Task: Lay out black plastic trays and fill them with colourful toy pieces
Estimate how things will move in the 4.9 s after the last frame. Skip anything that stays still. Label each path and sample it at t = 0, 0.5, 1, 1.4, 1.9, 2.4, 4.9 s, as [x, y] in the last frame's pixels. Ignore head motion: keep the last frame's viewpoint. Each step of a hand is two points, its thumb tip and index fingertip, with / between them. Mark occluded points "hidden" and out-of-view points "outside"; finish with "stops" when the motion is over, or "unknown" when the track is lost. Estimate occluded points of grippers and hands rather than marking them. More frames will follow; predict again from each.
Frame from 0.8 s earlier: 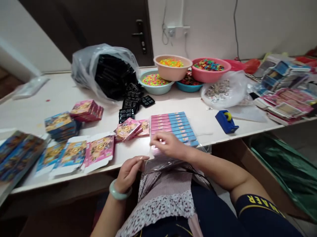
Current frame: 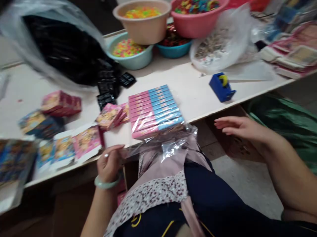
plastic-wrapped display box of pink and blue packs: [155, 113] [154, 115] [155, 116] [155, 116] [156, 115] [154, 114] [111, 208]
left hand: [114, 152]/[121, 149] [117, 156]/[125, 150] [124, 179]/[128, 165] [144, 162]/[147, 158] [146, 163]/[147, 161] [140, 153]/[138, 155] [116, 213]/[116, 212]
right hand: [222, 126]/[217, 119] [246, 122]/[243, 113] [209, 156]/[204, 148] [183, 144]/[188, 144] [188, 144]/[192, 143] [182, 137]/[190, 139] [138, 158]/[130, 165]

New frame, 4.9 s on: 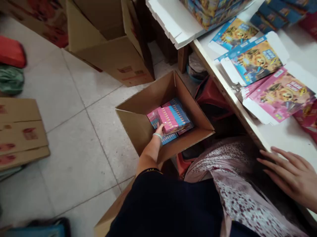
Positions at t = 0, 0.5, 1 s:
plastic-wrapped display box of pink and blue packs: [169, 118] [183, 116] [201, 112]
right hand: [266, 173]/[254, 162] [259, 171]/[249, 161] outside

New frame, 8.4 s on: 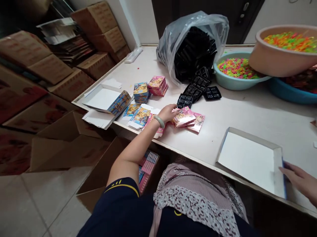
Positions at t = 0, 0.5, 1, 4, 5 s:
white-lined cardboard display tray: [252, 161] [229, 145] stops
stack of pink toy boxes: [187, 118] [189, 120] [193, 119] [222, 142] [216, 152]
left hand: [181, 112]/[180, 105] [189, 123]/[186, 118] [179, 124]/[178, 117] [215, 150]/[217, 129] [203, 143]/[206, 132]
right hand: [279, 163]/[276, 156] [192, 124]/[194, 125] [198, 116]/[199, 117] [225, 161]/[220, 160] [233, 144]/[225, 140]

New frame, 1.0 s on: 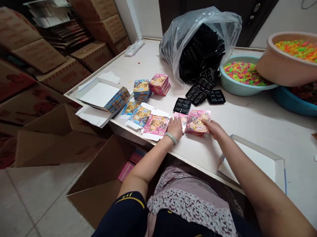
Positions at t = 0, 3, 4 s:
stack of pink toy boxes: [196, 122] [225, 149] [219, 161]
left hand: [180, 128]/[180, 119] [218, 157]/[221, 136] [208, 151]/[209, 138]
right hand: [201, 120]/[202, 121] [227, 169]/[222, 167] [238, 154]/[228, 147]

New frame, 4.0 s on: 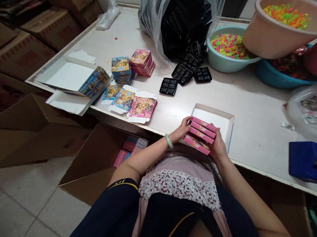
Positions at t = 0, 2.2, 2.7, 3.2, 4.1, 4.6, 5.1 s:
stack of pink toy boxes: [201, 135] hidden [194, 132] stops
stack of pink toy boxes: [142, 63] [142, 64] [174, 52] [213, 104] [207, 105] [203, 105] [202, 107]
left hand: [189, 127]/[192, 116] [144, 54]/[146, 62] [180, 58]/[182, 54] [208, 114]/[212, 90] [205, 99]/[204, 95] [201, 98]/[203, 95] [198, 94]/[201, 94]
right hand: [217, 126]/[209, 123] [142, 64]/[141, 65] [183, 57]/[185, 51] [213, 113]/[218, 101] [206, 112]/[225, 98] [200, 111]/[207, 94] [218, 126]/[229, 109]

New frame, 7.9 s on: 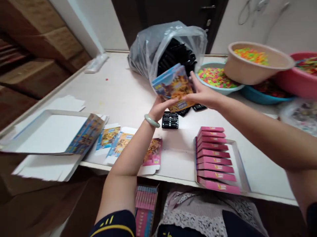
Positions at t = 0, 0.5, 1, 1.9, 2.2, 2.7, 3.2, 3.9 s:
white-lined cardboard display tray: [225, 165] [225, 165] [225, 165] [225, 165] [225, 165] [231, 168] [170, 135] [132, 114]
stack of pink toy boxes: [217, 174] [217, 174] [217, 174] [217, 174] [217, 174] [220, 170] [150, 136] [118, 111]
stack of pink toy boxes: [212, 142] [212, 142] [212, 142] [212, 142] [212, 142] [216, 138] [161, 104] [128, 96]
stack of blue toy boxes: [173, 88] [224, 109] [221, 108] [267, 179] [266, 183] [260, 185] [183, 138] [138, 109]

